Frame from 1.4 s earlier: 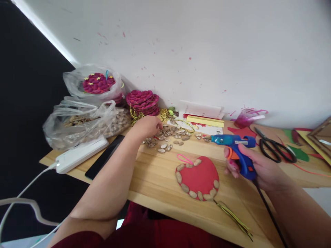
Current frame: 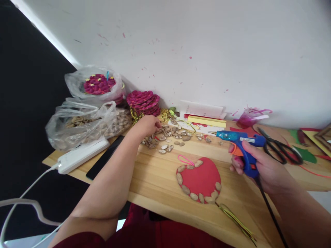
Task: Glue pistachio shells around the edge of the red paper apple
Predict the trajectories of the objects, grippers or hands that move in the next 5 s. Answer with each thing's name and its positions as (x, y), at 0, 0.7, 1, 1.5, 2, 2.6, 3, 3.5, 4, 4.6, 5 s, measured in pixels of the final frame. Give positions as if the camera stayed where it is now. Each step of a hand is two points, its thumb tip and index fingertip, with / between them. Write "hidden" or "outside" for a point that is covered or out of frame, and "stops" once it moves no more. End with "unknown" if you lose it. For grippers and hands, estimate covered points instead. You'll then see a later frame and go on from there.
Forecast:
left hand: (155, 130)/(160, 129) (184, 149)/(188, 150) (188, 149)/(189, 150) (181, 141)/(184, 142) (180, 141)/(179, 142) (161, 132)/(164, 135) (155, 134)/(158, 135) (164, 141)/(167, 141) (181, 149)/(184, 148) (180, 151)/(184, 154) (176, 144)/(179, 145)
right hand: (238, 140)/(236, 154) (237, 140)/(231, 153) (237, 140)/(232, 154) (237, 141)/(232, 154) (237, 141)/(232, 156) (234, 143)/(232, 156) stops

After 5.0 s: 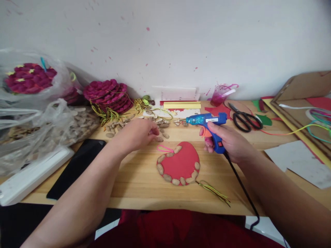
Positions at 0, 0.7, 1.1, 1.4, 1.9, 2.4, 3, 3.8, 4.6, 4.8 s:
blue hot glue gun: (209, 123) (209, 125) (218, 118) (217, 120) (215, 121) (214, 121) (214, 121) (213, 121) (219, 119) (219, 119)
pistachio shell: hidden (164, 137) (168, 127) (190, 145) (191, 145) (190, 144) (190, 144) (187, 144) stops
left hand: (153, 134)/(156, 135) (164, 138)/(162, 138) (168, 129)/(165, 129) (192, 143)/(187, 144) (191, 143)/(186, 143) (191, 143)/(188, 143) (188, 142)/(188, 142) (183, 145)/(180, 142) (186, 141)/(185, 142) (185, 141)/(185, 142)
right hand: (205, 121)/(205, 134) (209, 121)/(206, 137) (216, 114)/(214, 126) (214, 114)/(211, 125) (211, 115)/(211, 130) (211, 116)/(210, 132) (211, 116)/(210, 132) (210, 117)/(209, 133) (216, 112)/(214, 130) (216, 112)/(214, 130)

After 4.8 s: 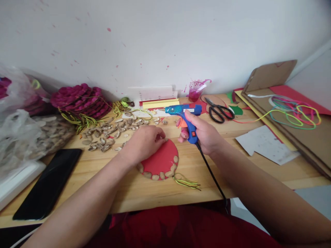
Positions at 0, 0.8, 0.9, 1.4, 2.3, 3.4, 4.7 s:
blue hot glue gun: (186, 114) (186, 114) (186, 114) (185, 113) (188, 123) (190, 124) (191, 122)
pistachio shell: (166, 140) (166, 141) (166, 140) (160, 132) (142, 106) stops
left hand: (163, 139)/(164, 140) (162, 139)/(163, 140) (162, 139)/(163, 141) (161, 138)/(162, 140) (142, 109)/(143, 113) stops
right hand: (182, 108)/(183, 125) (182, 108)/(183, 125) (181, 109)/(182, 125) (183, 108)/(182, 123) (183, 128)/(177, 140) (182, 132)/(178, 141) (185, 131)/(181, 141)

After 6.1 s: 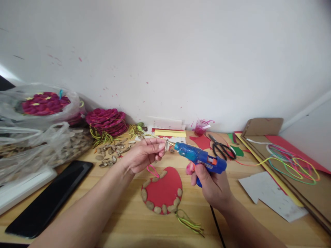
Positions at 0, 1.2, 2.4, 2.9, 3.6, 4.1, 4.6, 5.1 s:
blue hot glue gun: (201, 158) (201, 157) (195, 159) stops
pistachio shell: (167, 145) (167, 146) (173, 169) stops
left hand: (166, 146)/(165, 146) (166, 147)/(165, 147) (168, 168)/(168, 170) (170, 170)/(168, 173) (169, 169)/(169, 171) (166, 164)/(166, 168) (168, 167)/(168, 172) (168, 167)/(167, 173)
right hand: (194, 164)/(189, 171) (195, 164)/(191, 173) (191, 157)/(184, 168) (191, 160)/(185, 168) stops

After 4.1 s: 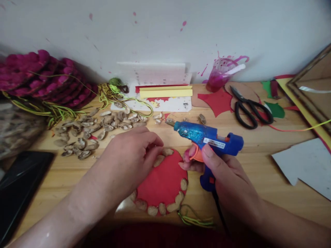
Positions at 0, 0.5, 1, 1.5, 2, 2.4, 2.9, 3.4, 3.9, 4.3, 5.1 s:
blue hot glue gun: (208, 140) (208, 140) (207, 140) (207, 140) (207, 139) (207, 139) (210, 141) (208, 140) (209, 141) (208, 141) (227, 136)
pistachio shell: (168, 152) (169, 151) (170, 151) (170, 150) (169, 151) (168, 151) (168, 152) (169, 150) hidden hidden (158, 148)
left hand: (159, 146)/(161, 150) (164, 148)/(165, 153) (164, 149)/(163, 155) (164, 149)/(162, 155) (159, 146)/(162, 147) (158, 154)/(159, 158) (160, 154)/(157, 158) (165, 149)/(165, 153) (165, 149)/(164, 155) (165, 148)/(164, 153) (148, 132)/(142, 141)
right hand: (201, 145)/(189, 156) (200, 145)/(190, 157) (200, 144)/(190, 156) (200, 145)/(189, 155) (201, 144)/(189, 155) (200, 145)/(188, 155) (202, 148)/(190, 155) (200, 147)/(189, 154) (199, 144)/(189, 156) (198, 143)/(191, 156) (222, 135)/(205, 144)

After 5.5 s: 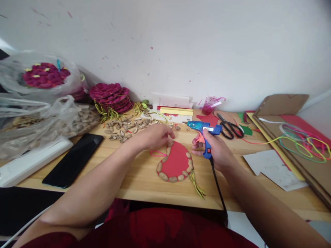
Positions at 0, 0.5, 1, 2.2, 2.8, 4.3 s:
pistachio shell: hidden hidden hidden (123, 121) (160, 136) (173, 144)
left hand: (169, 140)/(173, 139) (162, 151)/(162, 147) (168, 154)/(164, 147) (118, 125)/(122, 123) (152, 136)/(156, 135) (169, 144)/(169, 144)

